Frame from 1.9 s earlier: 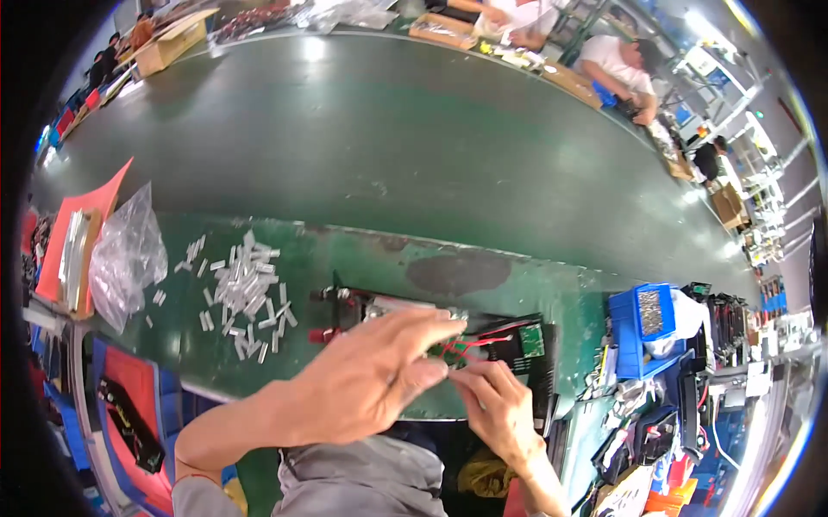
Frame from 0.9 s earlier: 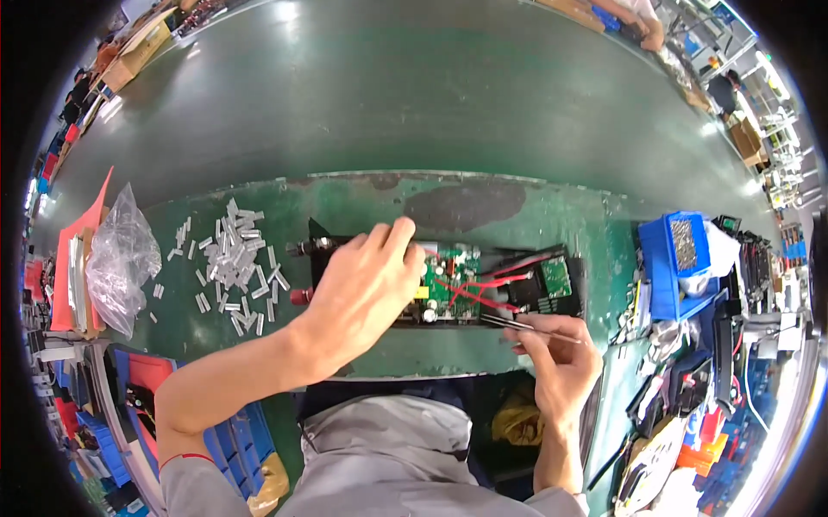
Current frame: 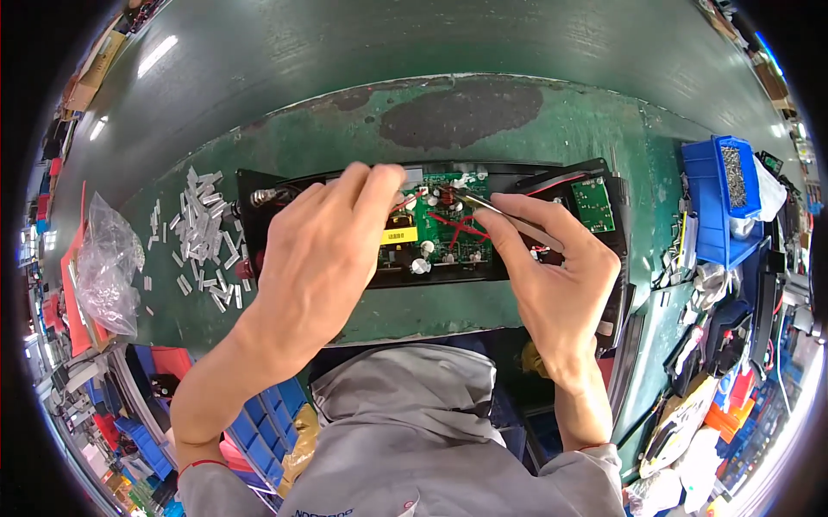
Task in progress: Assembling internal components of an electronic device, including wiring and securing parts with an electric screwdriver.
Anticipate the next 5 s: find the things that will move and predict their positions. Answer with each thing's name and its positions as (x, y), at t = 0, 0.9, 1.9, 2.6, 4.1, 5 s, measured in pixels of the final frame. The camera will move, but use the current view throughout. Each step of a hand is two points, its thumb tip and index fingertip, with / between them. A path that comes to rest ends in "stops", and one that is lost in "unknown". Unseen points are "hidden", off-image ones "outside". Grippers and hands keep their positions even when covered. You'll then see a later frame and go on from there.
black inverter chassis with circuit board: (427, 225) (417, 225) (421, 225) (422, 226) (427, 226) (450, 226)
metal tweezers: (507, 220) (465, 206) (455, 205) (453, 209) (459, 210) (557, 208)
left hand: (386, 210)/(389, 192) (389, 194)/(396, 148) (385, 192)/(399, 147) (388, 193)/(402, 145) (396, 187)/(415, 149) (397, 187)/(409, 147)
right hand: (485, 222)/(496, 199) (482, 228)/(483, 208) (474, 231)/(475, 211) (472, 238)/(476, 219) (475, 236)/(482, 220) (574, 255)/(593, 237)

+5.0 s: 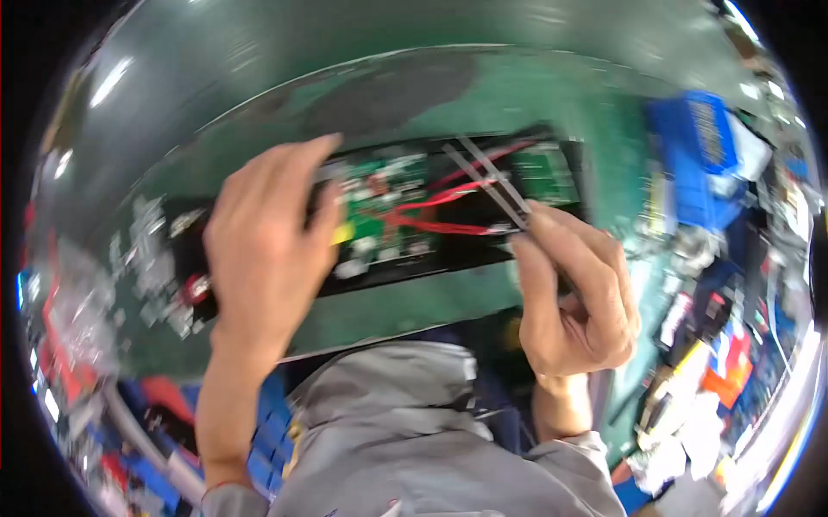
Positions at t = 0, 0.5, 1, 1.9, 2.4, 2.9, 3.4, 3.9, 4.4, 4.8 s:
black inverter chassis with circuit board: (375, 222) (368, 216) (364, 224) (351, 225) (344, 225) (313, 138) outside (104, 63) stops
black inverter chassis with circuit board: (174, 434) (174, 434) (174, 434) (174, 434) (174, 434) (174, 434) (174, 434) (174, 434) (189, 414) (157, 443)
black end panel with fan and terminals: hidden hidden hidden hidden hidden hidden hidden hidden (149, 407) (91, 408)
left hand: (319, 189)/(321, 146) (311, 189)/(312, 148) (327, 189)/(328, 149) (305, 189)/(319, 150) (291, 231)/(291, 152) (283, 201)/(300, 56) (207, 37)/outside (139, 420)/(132, 420) (193, 436)/(201, 440) (165, 488)/(173, 490)
right hand: (520, 236)/(537, 213) (680, 271)/(682, 268) (695, 313)/(701, 306) (403, 236)/(404, 200) (403, 220)/(401, 195) (679, 296)/(675, 295) (685, 291)/(688, 280) (577, 127)/(595, 111) (411, 166)/(410, 131) (416, 194)/(410, 137)

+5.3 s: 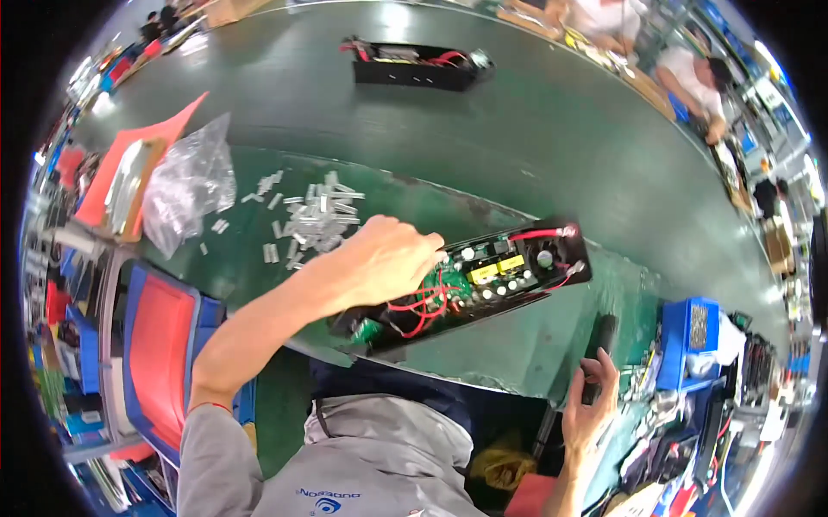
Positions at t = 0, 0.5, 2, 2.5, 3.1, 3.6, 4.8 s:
black inverter chassis with circuit board: (466, 284) (485, 297) (521, 308) (524, 321) (513, 324) (512, 325) (523, 314)
black electric screwdriver: (596, 352) (610, 340) stops
black end panel with fan and terminals: (567, 251) (586, 280) (512, 221) (529, 259) (522, 230) (498, 237) (491, 251)
left hand: (433, 259)/(420, 254) (467, 262)/(442, 260) (532, 203)/(507, 229) (511, 288)/(532, 230) (520, 253)/(522, 205) (519, 245)/(489, 213) (482, 276)/(457, 227)
right hand: (576, 375)/(597, 351) (579, 330)/(597, 314) (563, 317)/(566, 290) (558, 312)/(560, 284) (531, 261)/(542, 243) (520, 259)/(522, 227) (484, 359)/(491, 308)

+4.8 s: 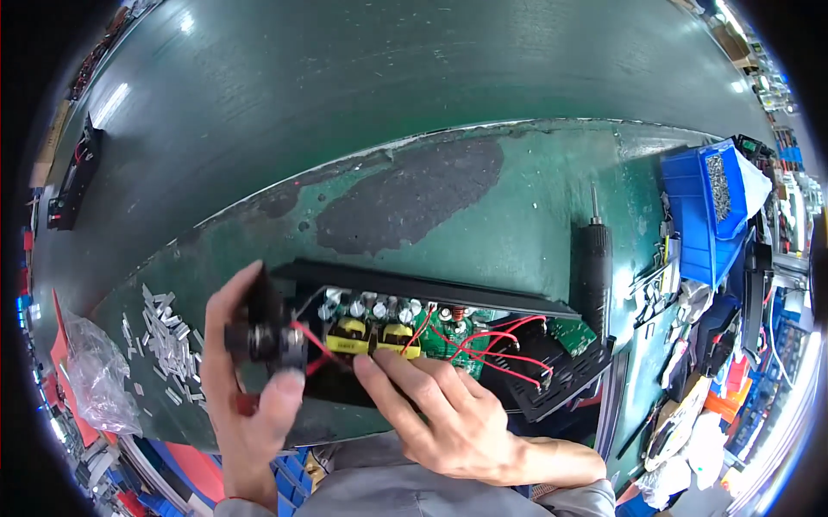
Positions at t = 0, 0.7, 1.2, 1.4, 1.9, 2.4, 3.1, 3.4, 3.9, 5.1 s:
black inverter chassis with circuit board: (420, 339) (406, 341) (387, 357) (406, 362) (406, 362) (406, 362) (401, 352) (403, 351) (403, 352) (413, 351)
metal tweezers: hidden hidden hidden hidden hidden hidden (473, 345) (470, 340) (455, 337) hidden
black end panel with fan and terminals: (269, 343) (281, 404) (272, 398) (272, 398) (272, 398) (272, 398) (277, 403) (282, 404) (286, 405) (286, 385)
left hand: (293, 376)/(249, 271) (340, 466)/(240, 344) (226, 424)/(201, 404) (241, 411)/(218, 393) (204, 391)/(193, 375) (221, 335)/(209, 315) (241, 341)/(242, 322) (245, 340)/(244, 322) (247, 339)/(249, 324) (233, 372)/(221, 343)
right hand: (404, 408)/(367, 356) (427, 422)/(375, 390) (413, 424)/(397, 396) (576, 344)/(592, 311) (651, 291)/(651, 273) (665, 306)/(667, 266) (491, 381)/(489, 363) (472, 371)/(474, 344) (459, 369)/(460, 346) (617, 371)/(624, 366)

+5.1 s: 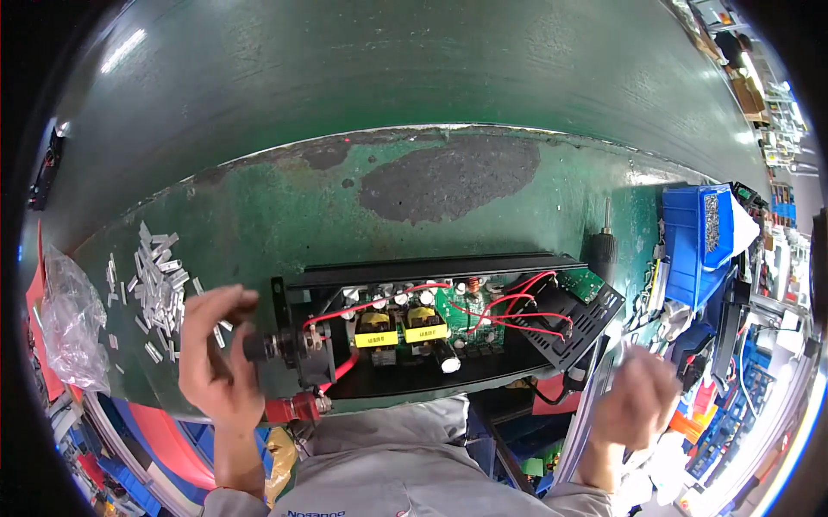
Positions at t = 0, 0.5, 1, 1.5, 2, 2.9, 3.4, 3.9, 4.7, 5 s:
black inverter chassis with circuit board: (433, 326) (426, 324) (427, 326) (449, 287) (429, 319) (345, 448) stops
black end panel with fan and terminals: (298, 349) (294, 347) (298, 353) (320, 325) hidden hidden hidden (280, 349) stops
clear plastic bag of small parts: (74, 323) (74, 323) (74, 323) (74, 323) (74, 323) (83, 284) (86, 284) (99, 284) (99, 296) (92, 311)
left hand: (239, 330)/(233, 295) (308, 430)/(261, 356) (322, 451)/(264, 351) (350, 399)/(296, 312) (312, 391)/(247, 337) (81, 303)/(86, 290) (71, 313)/(72, 297) (106, 389)/(93, 390) (212, 290)/(196, 249) (252, 327)/(231, 280)
right hand: (611, 363)/(621, 357) (633, 311)/(644, 296) (571, 372)/(602, 323) (617, 295)/(639, 258) (148, 389)/(112, 386) (97, 283)/(92, 278) (107, 287)/(104, 278) (109, 289)/(109, 281) (99, 295)/(98, 286) (90, 296)/(91, 290)

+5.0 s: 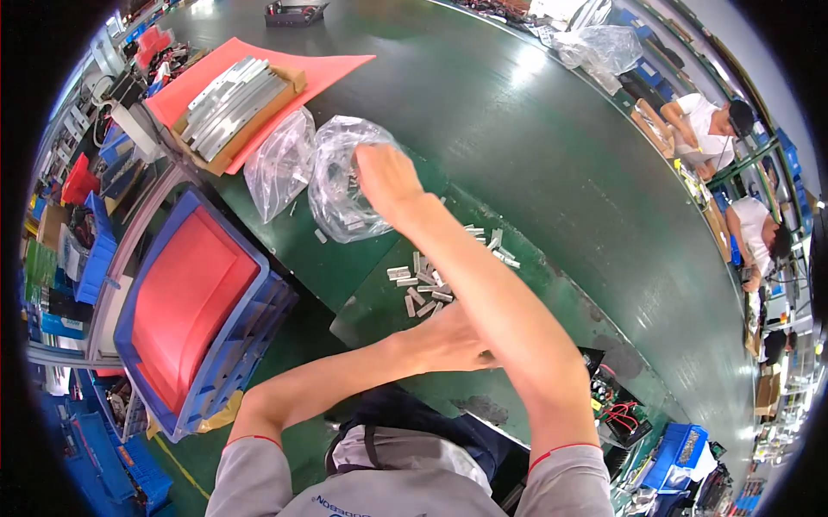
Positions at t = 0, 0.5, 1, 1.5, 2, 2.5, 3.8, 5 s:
black inverter chassis with circuit board: (616, 407) (616, 407) (555, 411) (552, 410) (554, 409) (554, 410) (562, 401) (569, 394)
black end panel with fan and terminals: (577, 369) (577, 369) (577, 369) (567, 362) (566, 361) (568, 362) (560, 358) (566, 354)
left hand: (495, 348)/(516, 317) (496, 327)/(514, 314) (549, 426)/(559, 411) (544, 421)/(553, 408) (540, 421)/(554, 405) (543, 424)/(555, 406) (533, 418)/(549, 407) (542, 415)/(554, 406)
right hand: (359, 170)/(363, 169) (612, 349)/(616, 340) (535, 444)/(546, 447) (528, 444)/(543, 450) (532, 442)/(545, 448) (533, 441)/(545, 448) (578, 450)/(596, 432) (626, 469)/(630, 467)

